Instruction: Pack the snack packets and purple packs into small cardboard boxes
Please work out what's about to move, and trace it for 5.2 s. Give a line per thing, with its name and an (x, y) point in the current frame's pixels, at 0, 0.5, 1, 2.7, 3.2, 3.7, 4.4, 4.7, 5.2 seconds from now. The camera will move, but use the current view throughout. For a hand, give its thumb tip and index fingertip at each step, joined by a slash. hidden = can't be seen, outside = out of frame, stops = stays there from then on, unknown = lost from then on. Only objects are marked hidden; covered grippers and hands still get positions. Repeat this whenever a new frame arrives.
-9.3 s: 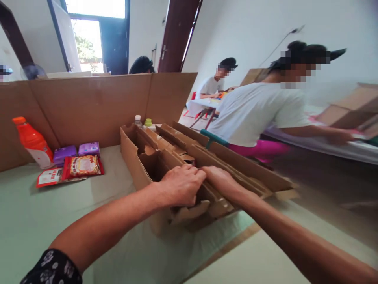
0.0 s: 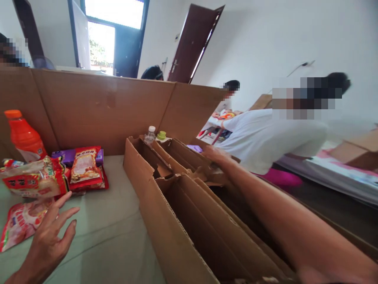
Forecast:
clear and red rice cracker bag: (35, 178) (35, 178) (34, 186) (5, 206) (8, 203) outside hidden outside hidden
small cardboard box: (198, 233) (198, 233) (198, 233) (64, 278) outside outside outside outside outside
left hand: (73, 218)/(79, 209) (38, 238)/(47, 221) (41, 201)/(44, 181) outside unknown

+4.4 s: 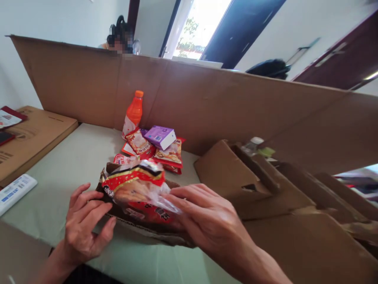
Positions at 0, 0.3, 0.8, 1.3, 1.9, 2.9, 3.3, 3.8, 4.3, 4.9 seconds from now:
clear and red rice cracker bag: (141, 193) (125, 205) (138, 206) (138, 206) (138, 206) hidden hidden hidden hidden hidden
small cardboard box: (148, 213) (149, 209) (146, 209) (146, 205) (143, 205) (143, 207) (138, 210) (104, 188) (46, 124) (58, 114)
left hand: (111, 215)/(114, 209) (111, 217)/(116, 212) (102, 218)/(96, 190) (105, 212)/(111, 196) (112, 197)/(110, 176) (114, 202)/(120, 194) (113, 241)/(120, 205) (80, 214)/(83, 189) (45, 129)/(39, 124) (56, 115)/(46, 108)
right hand: (175, 201)/(159, 203) (148, 220)/(138, 212) (160, 213)/(146, 212) (207, 214)/(198, 212) (195, 205)/(187, 190) (171, 232)/(160, 210) (169, 227)/(156, 209) (137, 187)/(129, 176) (95, 184)/(91, 182) (98, 188)/(93, 189)

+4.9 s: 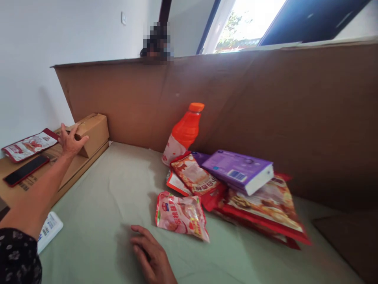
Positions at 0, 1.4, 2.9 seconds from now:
small cardboard box: (90, 135) (106, 137) (106, 137)
small cardboard box: (351, 245) hidden outside
left hand: (88, 135)/(78, 128) outside/(176, 245) outside

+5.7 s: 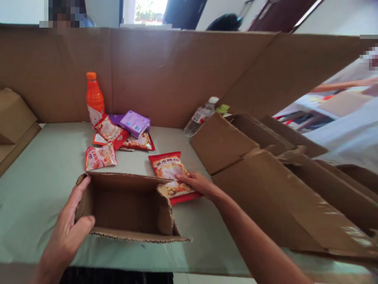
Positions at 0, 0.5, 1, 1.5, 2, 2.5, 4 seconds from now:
red-edged pastry packet: (174, 177) (215, 128) (110, 201) (113, 200) (103, 200) (121, 197) (104, 201)
pink snack packet: (101, 157) (101, 157) (101, 157) (101, 157) (101, 157) (101, 157) (135, 196)
left hand: (90, 208)/(89, 178) (92, 212)/(90, 179) (91, 219)/(89, 181) (92, 218)/(90, 181) (91, 221)/(88, 184) (96, 203)/(91, 176) (92, 219)/(90, 181)
right hand: (173, 175)/(181, 183) (200, 182)/(203, 199) (130, 202)/(132, 205) (135, 198)/(134, 201) (129, 209)/(115, 208) (113, 157)/(120, 162) (161, 205)/(165, 218)

